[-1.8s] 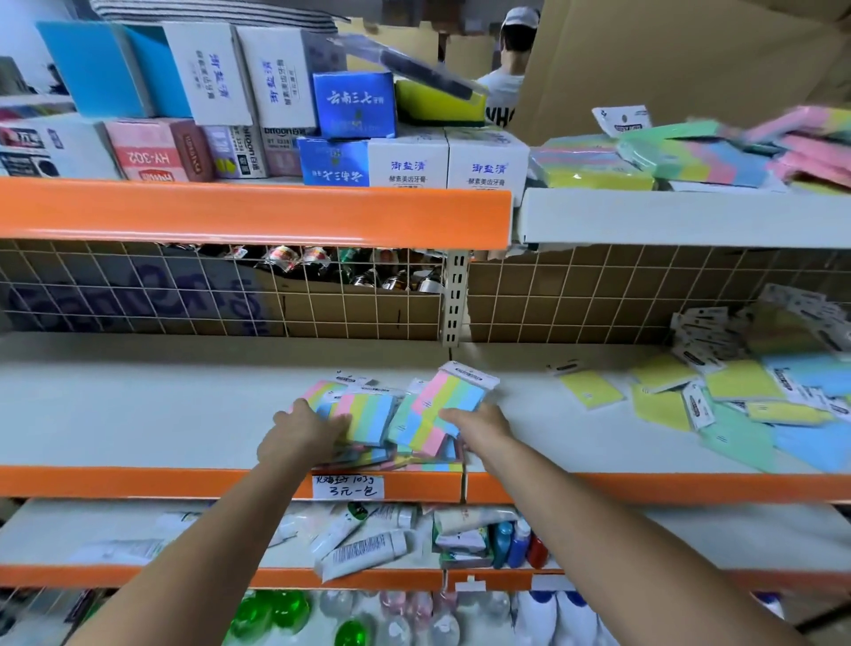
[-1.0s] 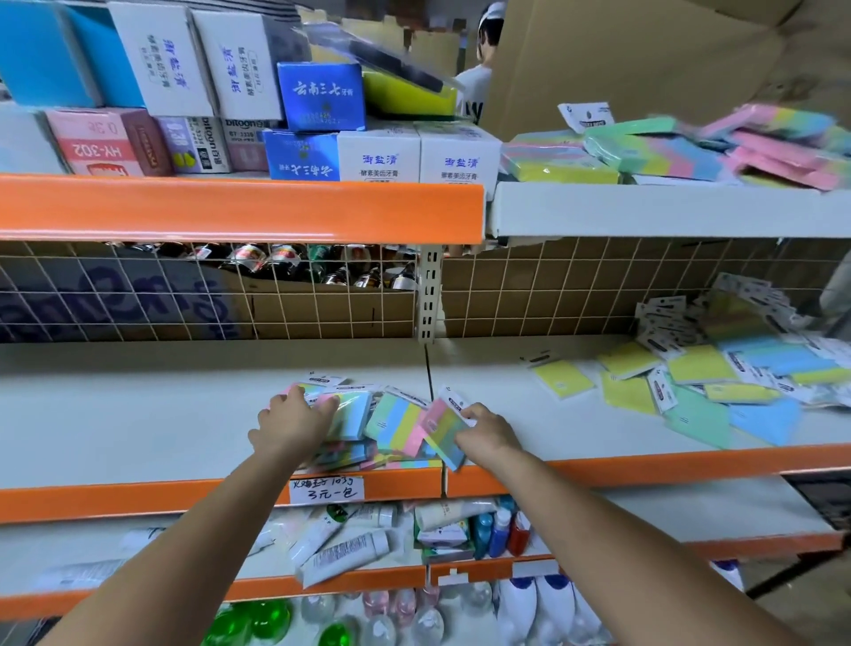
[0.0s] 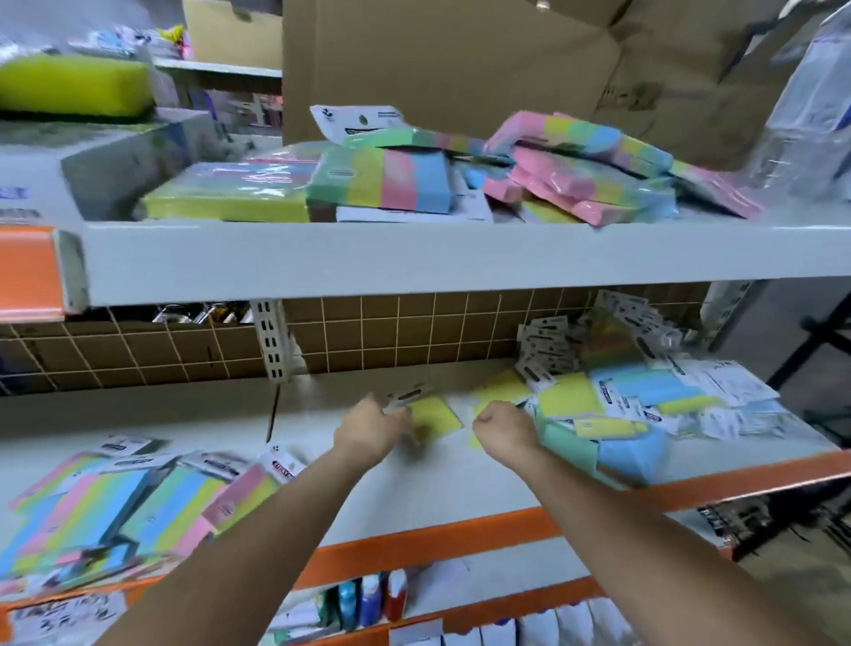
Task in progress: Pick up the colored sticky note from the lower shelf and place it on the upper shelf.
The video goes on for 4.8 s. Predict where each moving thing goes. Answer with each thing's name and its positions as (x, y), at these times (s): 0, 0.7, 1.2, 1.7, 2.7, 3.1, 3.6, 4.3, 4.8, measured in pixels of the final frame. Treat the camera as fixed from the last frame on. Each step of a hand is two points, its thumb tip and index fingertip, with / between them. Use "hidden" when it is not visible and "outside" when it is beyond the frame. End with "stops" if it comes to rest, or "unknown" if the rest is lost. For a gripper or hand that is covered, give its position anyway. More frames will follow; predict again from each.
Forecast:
rainbow sticky note pack: hidden (604, 347) (604, 347) (570, 350) (576, 372) (564, 376) (545, 373) (490, 380) (303, 413)
rainbow sticky note pack: hidden hidden hidden hidden (658, 370) (658, 366) (676, 352) (550, 340) (353, 397)
left hand: (407, 406)/(384, 406) (565, 369)/(548, 373) (582, 377)/(568, 379) (589, 347)/(560, 355) (577, 359)/(584, 351) (574, 360)/(580, 354) (556, 357)/(545, 351) (506, 368)/(506, 375) (297, 433)/(294, 433)
right hand: (483, 425)/(487, 438) (624, 357)/(646, 356) (638, 363)/(653, 352) (627, 336)/(624, 327) (643, 367)/(720, 393) (650, 368)/(704, 378) (666, 353)/(691, 366) (537, 354)/(539, 359) (345, 406)/(355, 396)

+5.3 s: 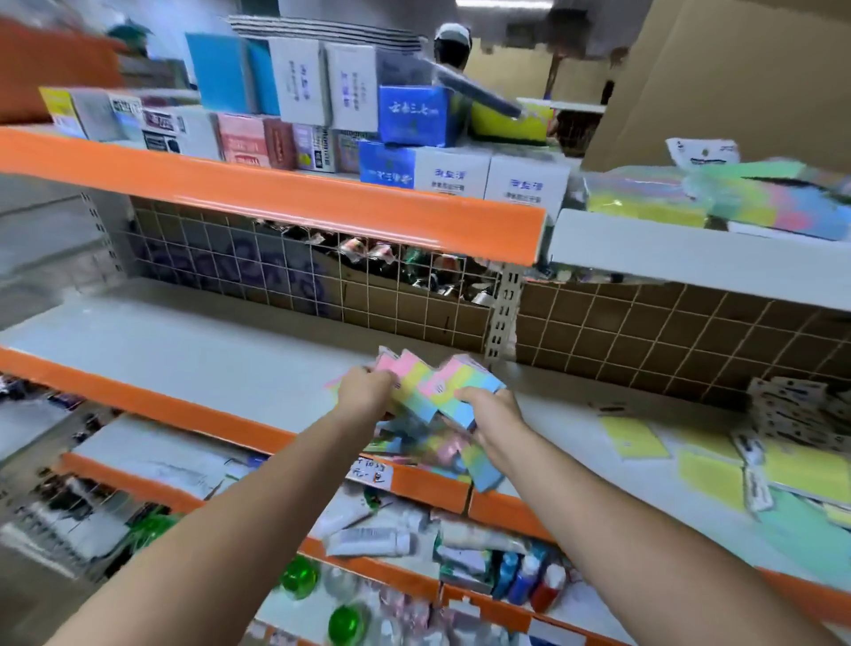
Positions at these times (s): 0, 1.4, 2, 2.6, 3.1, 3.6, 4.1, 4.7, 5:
rainbow sticky note pack: (410, 381) (424, 407) (415, 410) (366, 414) stops
rainbow sticky note pack: (461, 388) (448, 427) (452, 431) (474, 437) stops
left hand: (394, 385)/(393, 385) (388, 384)/(356, 371) (400, 366)/(366, 356) (599, 405)/(557, 392) (824, 447)/(763, 430) outside outside outside outside
right hand: (448, 394)/(460, 392) (459, 415)/(477, 399) (486, 429)/(479, 409) (635, 446)/(617, 434) outside/(840, 468) outside outside outside outside

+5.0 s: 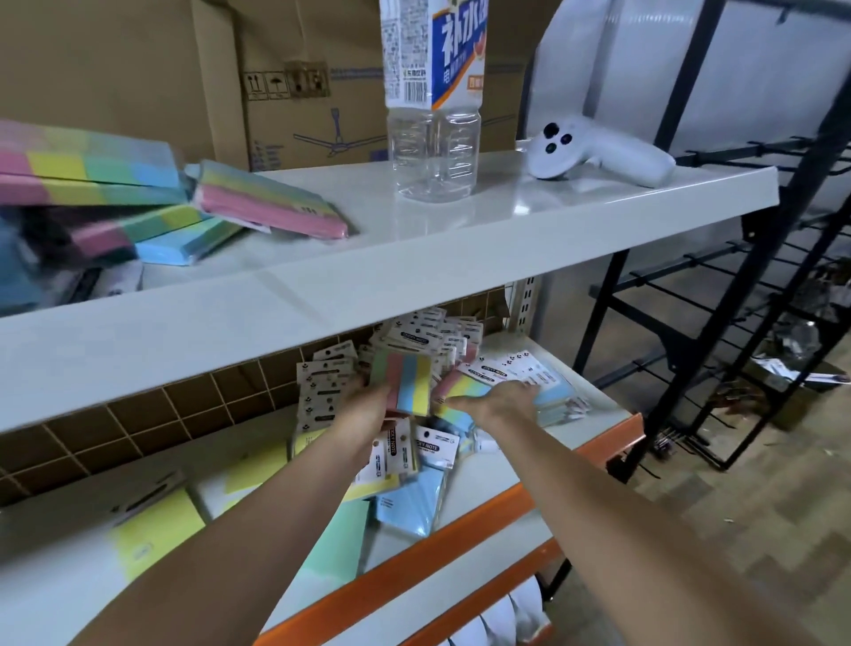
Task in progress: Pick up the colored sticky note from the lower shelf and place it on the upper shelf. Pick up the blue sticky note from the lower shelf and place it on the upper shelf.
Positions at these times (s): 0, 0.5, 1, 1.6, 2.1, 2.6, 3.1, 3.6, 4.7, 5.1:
rainbow sticky note pack: (402, 381) (401, 380) (400, 377) (220, 444) outside outside outside (41, 583) outside outside
rainbow sticky note pack: (461, 392) (482, 377) (454, 367) (224, 444) outside outside outside (57, 618) outside outside
left hand: (386, 385)/(392, 380) (377, 390)/(385, 386) (382, 391)/(390, 395) (115, 526)/(91, 542) outside outside outside outside outside (268, 494)/(245, 479)
right hand: (438, 395)/(509, 394) (484, 376)/(511, 373) (456, 364)/(471, 363) (164, 481)/(182, 471) outside outside outside outside (67, 627)/(52, 641) (342, 485)/(330, 483)

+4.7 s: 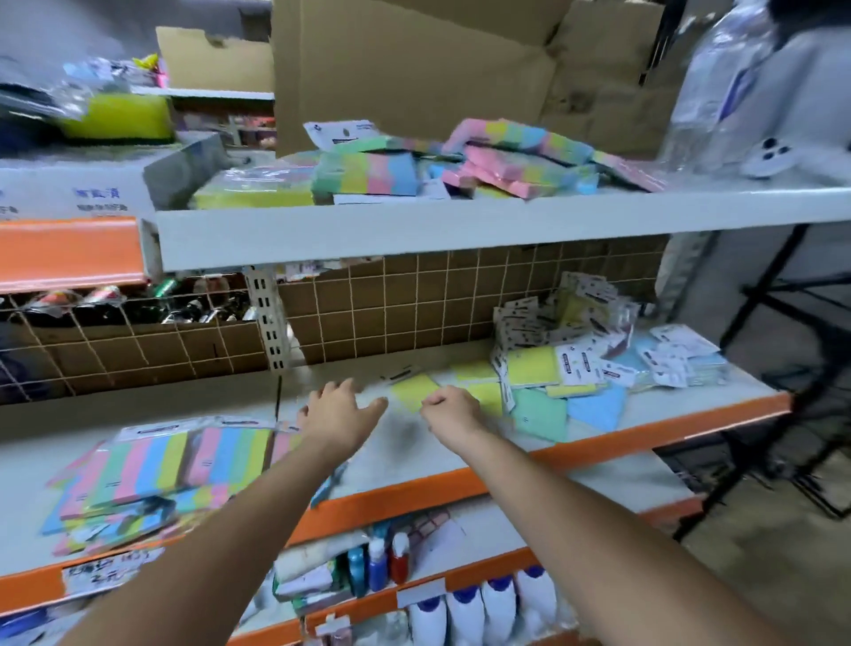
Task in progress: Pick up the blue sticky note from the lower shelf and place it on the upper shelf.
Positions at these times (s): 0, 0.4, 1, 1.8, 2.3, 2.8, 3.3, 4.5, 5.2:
blue sticky note pack: (597, 408) (597, 408) (597, 408) (597, 408) (603, 401) (642, 360) (616, 347) (581, 357) (571, 367)
left hand: (382, 394)/(360, 385) (530, 365)/(500, 360) (620, 337)/(593, 331) (559, 356)/(573, 354) (582, 370)/(589, 370) (608, 352)/(605, 362) (614, 343)/(603, 338) (582, 351)/(569, 344) (575, 365)/(561, 355)
right hand: (429, 407)/(420, 412) (570, 375)/(558, 374) (672, 336)/(662, 335) (621, 394)/(643, 396) (623, 396)/(630, 392) (666, 355)/(659, 351) (668, 332)/(662, 336) (657, 365)/(667, 357) (658, 366)/(652, 352)

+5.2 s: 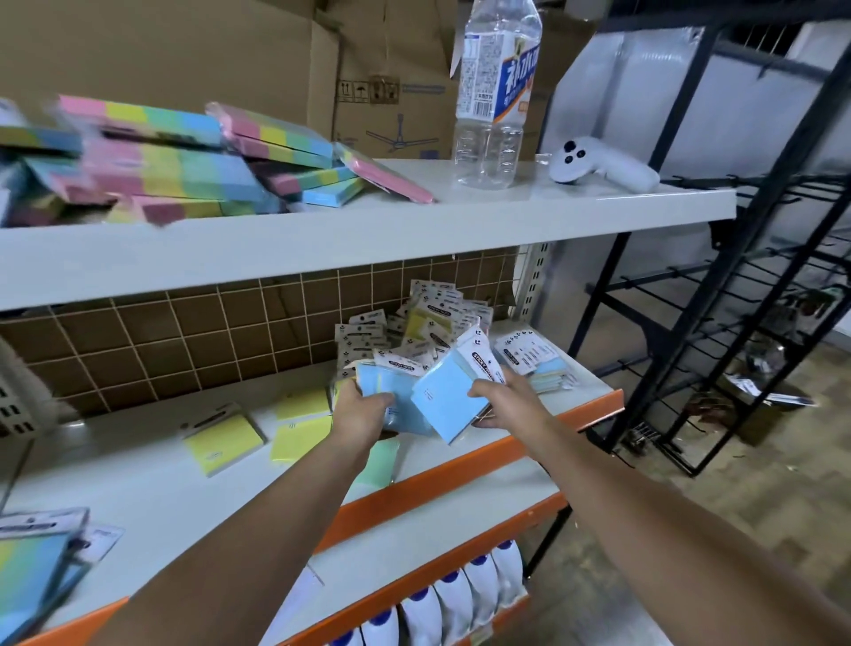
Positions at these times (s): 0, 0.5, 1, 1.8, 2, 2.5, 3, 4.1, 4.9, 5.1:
blue sticky note pack: (394, 396) (332, 416) (311, 421) outside outside hidden hidden outside outside outside
bunch of blue sticky note packs: (455, 388) (397, 409) (379, 396) outside outside outside outside outside outside outside
left hand: (391, 397)/(377, 386) (347, 418)/(332, 411) (316, 425)/(302, 414) outside outside unknown
right hand: (473, 392)/(470, 375) (409, 419)/(417, 391) (395, 408)/(395, 389) (24, 511)/(22, 475) outside outside outside outside outside outside

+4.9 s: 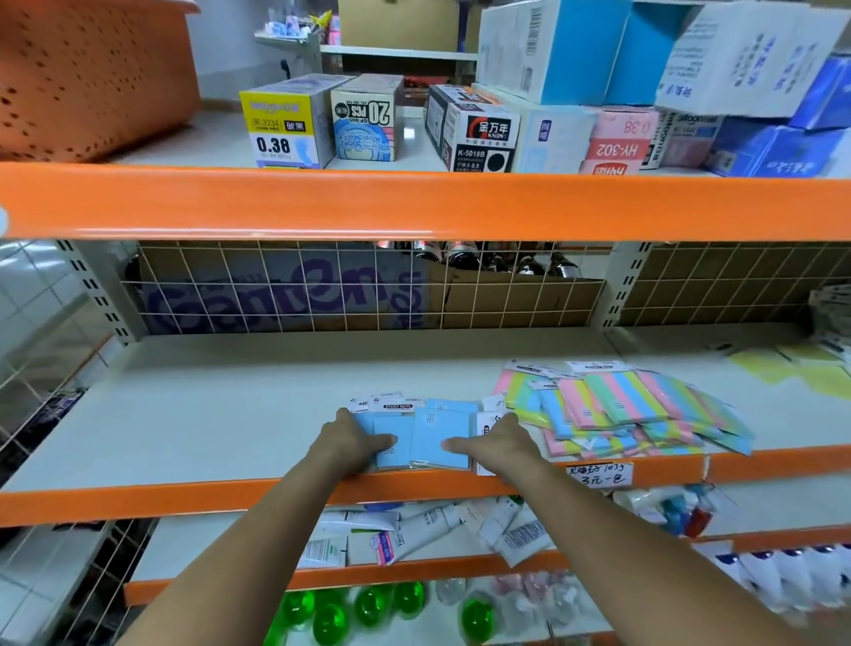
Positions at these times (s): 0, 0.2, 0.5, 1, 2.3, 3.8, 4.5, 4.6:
blue sticky note pack: (387, 436) (384, 434) (382, 433) (387, 434) (437, 461) hidden hidden hidden
bunch of blue sticky note packs: (445, 433) (438, 431) (435, 428) (437, 433) (487, 454) hidden hidden hidden
left hand: (394, 437)/(352, 423) (401, 427)/(354, 424) (406, 425)/(354, 424) (405, 422)/(357, 417) (660, 428)/(637, 430) outside outside outside
right hand: (444, 439)/(511, 414) (432, 428)/(507, 420) (433, 422)/(503, 425) (494, 438)/(492, 449) (729, 445)/(718, 446) outside outside outside

